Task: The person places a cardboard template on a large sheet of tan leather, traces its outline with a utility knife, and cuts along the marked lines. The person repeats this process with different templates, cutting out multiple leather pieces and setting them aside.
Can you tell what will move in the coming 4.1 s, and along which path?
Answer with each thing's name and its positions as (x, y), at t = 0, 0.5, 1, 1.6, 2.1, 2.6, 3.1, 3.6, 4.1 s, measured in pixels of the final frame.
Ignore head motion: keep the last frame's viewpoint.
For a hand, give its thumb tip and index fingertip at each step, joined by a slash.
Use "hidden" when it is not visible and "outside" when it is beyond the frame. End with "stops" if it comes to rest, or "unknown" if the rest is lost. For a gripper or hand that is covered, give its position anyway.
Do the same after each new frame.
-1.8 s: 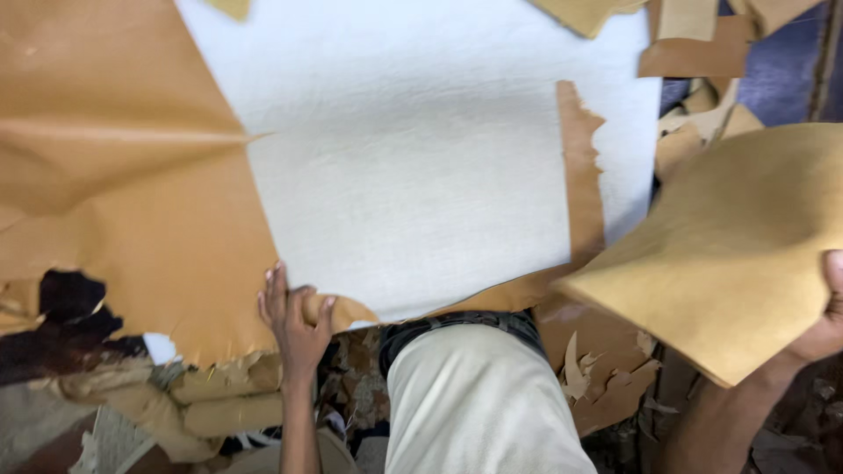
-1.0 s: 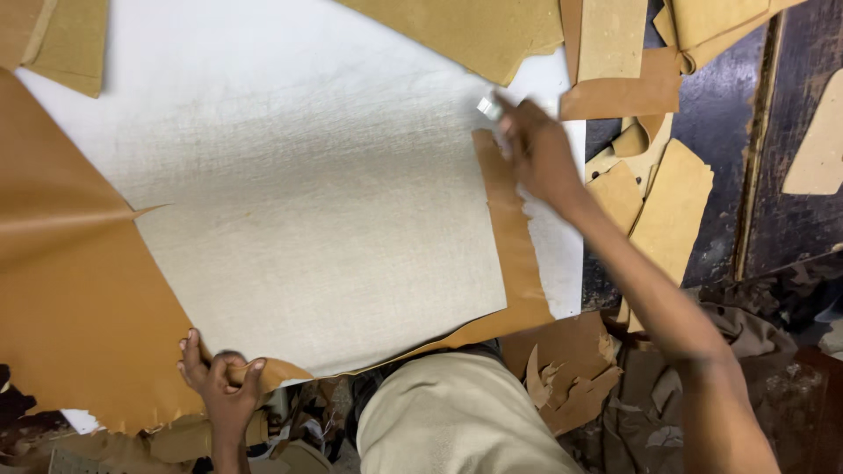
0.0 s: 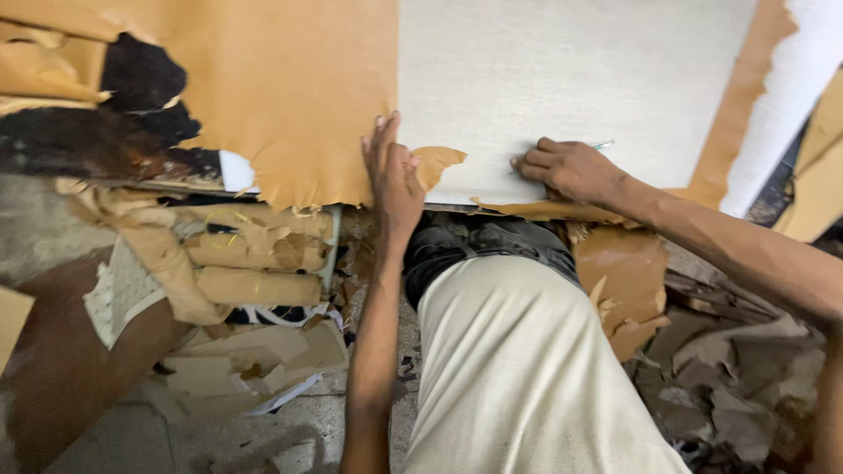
teal utility knife: (598, 146) (820, 148) (823, 52) (743, 110) outside outside outside outside outside
L-shaped leather offcut: (705, 187) (751, 207) (718, 149) (667, 152) (709, 145) stops
left hand: (413, 149)/(418, 155) (532, 180)/(529, 166) (538, 175)/(540, 172) (503, 149)/(502, 144) (536, 148)/(537, 140) (560, 162)/(560, 147) (546, 162)/(564, 140) stops
right hand: (546, 181)/(516, 160) (790, 148)/(815, 148) (800, 50)/(815, 46) (745, 106)/(768, 70) outside outside outside outside outside

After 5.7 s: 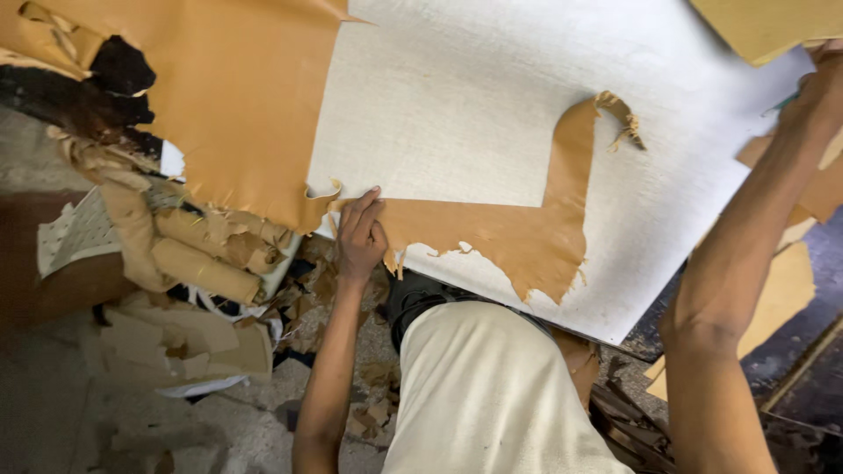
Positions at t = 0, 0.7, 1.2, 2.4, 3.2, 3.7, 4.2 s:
teal utility knife: (786, 101) (694, 223) (502, 232) (498, 221) (446, 281) (441, 265) (436, 249)
narrow cardboard template with hole: hidden (662, 133) (443, 216) (435, 218) (472, 214) (489, 224) hidden
left hand: (369, 213)/(381, 197) (367, 227)/(371, 210) (368, 235)/(372, 209) (462, 271)/(474, 225) (425, 204)/(476, 203) (432, 207)/(475, 204) unknown
right hand: (822, 48)/(835, 50) (685, 198)/(699, 185) (490, 228)/(496, 211) (495, 226)/(504, 211) (446, 292)/(451, 273) (390, 229)/(392, 208) (393, 252)/(378, 226)

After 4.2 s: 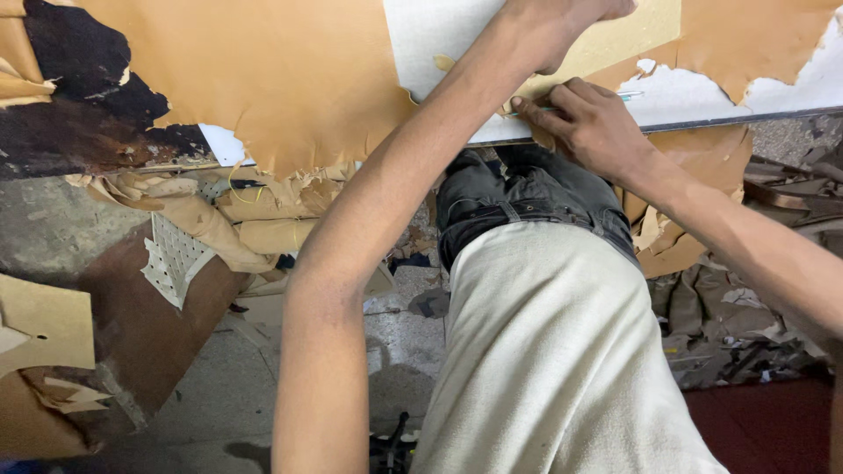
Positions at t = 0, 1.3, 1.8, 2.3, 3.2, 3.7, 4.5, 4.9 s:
teal utility knife: (619, 96) (720, 45) outside outside (814, 110) outside outside outside
L-shaped leather offcut: (744, 33) (744, 33) (744, 33) (744, 33) outside outside outside outside
narrow cardboard template with hole: hidden (583, 54) outside outside stops
right hand: (546, 127)/(519, 102) (757, 58)/(738, 28) outside outside outside/(795, 98) outside outside outside

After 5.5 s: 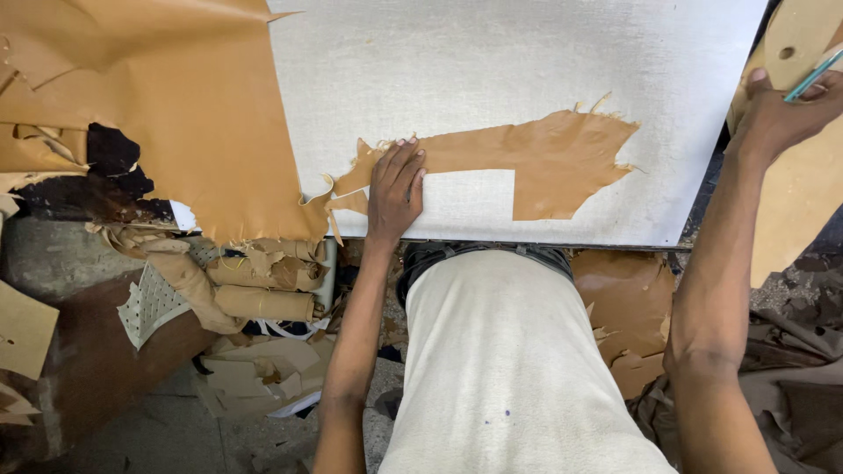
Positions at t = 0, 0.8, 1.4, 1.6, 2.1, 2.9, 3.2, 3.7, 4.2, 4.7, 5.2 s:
teal utility knife: (813, 78) (548, 105) (402, 125) (407, 130) (491, 110) (627, 148) (608, 155) (600, 144) (498, 121) (590, 129) (580, 180)
narrow cardboard template with hole: (797, 39) (473, 136) (471, 134) (474, 143) (483, 143) (528, 129) (533, 135) (519, 132) (507, 129) (506, 131) (510, 138)
left hand: (422, 163)/(424, 145) (448, 177)/(440, 143) (449, 185)/(442, 160) (451, 191)/(444, 164) (497, 206)/(496, 155) (479, 162)/(480, 122) (471, 168)/(471, 135) (467, 169)/(462, 131) (509, 200)/(495, 152) (525, 192)/(535, 125) (531, 183)/(557, 123)
right hand: (775, 69)/(821, 67) (539, 113)/(544, 98) (425, 130)/(412, 119) (423, 131)/(410, 123) (477, 118)/(493, 104) (597, 138)/(603, 124) (591, 149)/(601, 136) (580, 143)/(589, 124) (480, 134)/(460, 108) (596, 138)/(595, 118) (586, 177)/(590, 157)

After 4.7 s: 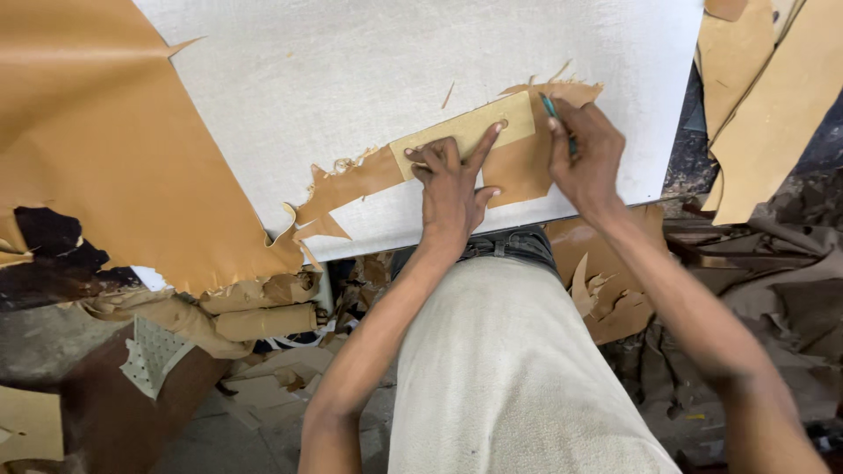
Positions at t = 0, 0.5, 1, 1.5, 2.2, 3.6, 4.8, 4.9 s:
teal utility knife: (552, 113) (552, 167) (452, 161) (452, 198) (664, 98) (618, 103) (500, 173) (476, 169)
large tan leather sheet: (105, 138) (105, 138) (105, 138) (105, 138) (105, 138) (105, 138) (93, 133) (76, 137)
L-shaped leather offcut: (520, 169) (520, 169) (520, 169) (520, 169) (554, 150) hidden hidden hidden
narrow cardboard template with hole: (464, 134) (467, 138) (515, 126) (500, 130) (489, 122) outside hidden hidden
left hand: (498, 190)/(493, 122) (501, 177)/(515, 113) (467, 122)/(489, 110) (459, 120)/(490, 105) (461, 120)/(511, 98) (474, 203)/(487, 173) (259, 244)/(278, 256) (264, 256)/(279, 265)
right hand: (560, 121)/(555, 101) (557, 163)/(557, 141) (461, 179)/(458, 154) (465, 211)/(455, 182) (594, 135)/(562, 111) (626, 114)/(622, 94) (512, 178)/(515, 167) (500, 186)/(507, 179)

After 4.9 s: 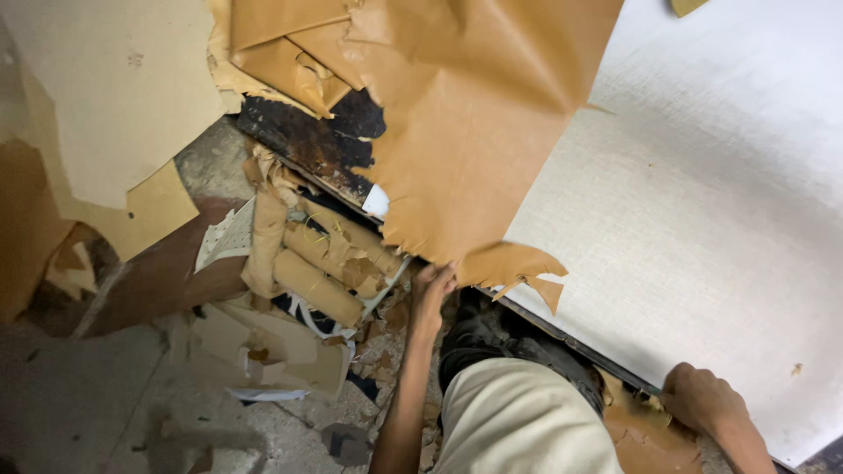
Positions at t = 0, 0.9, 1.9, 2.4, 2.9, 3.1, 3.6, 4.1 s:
teal utility knife: (642, 352) (534, 176) (773, 467) (775, 471) (727, 453) (710, 447) (791, 461) (801, 462)
large tan leather sheet: (474, 118) (453, 257) (778, 345) (780, 365) (686, 303) (692, 304) (774, 346) (782, 356)
left hand: (452, 267)/(451, 281) (408, 303)/(425, 260) (497, 248)/(497, 231) (539, 327)/(538, 312) (450, 246)/(440, 239) (475, 242)/(468, 243) (501, 276)/(489, 245) (484, 269)/(482, 255)
right hand: (657, 381)/(660, 379) (504, 191)/(550, 177) (757, 431)/(766, 432) (765, 439)/(772, 445) (696, 438)/(717, 451) (690, 434)/(698, 442) (767, 440)/(776, 450) (777, 438)/(782, 462)

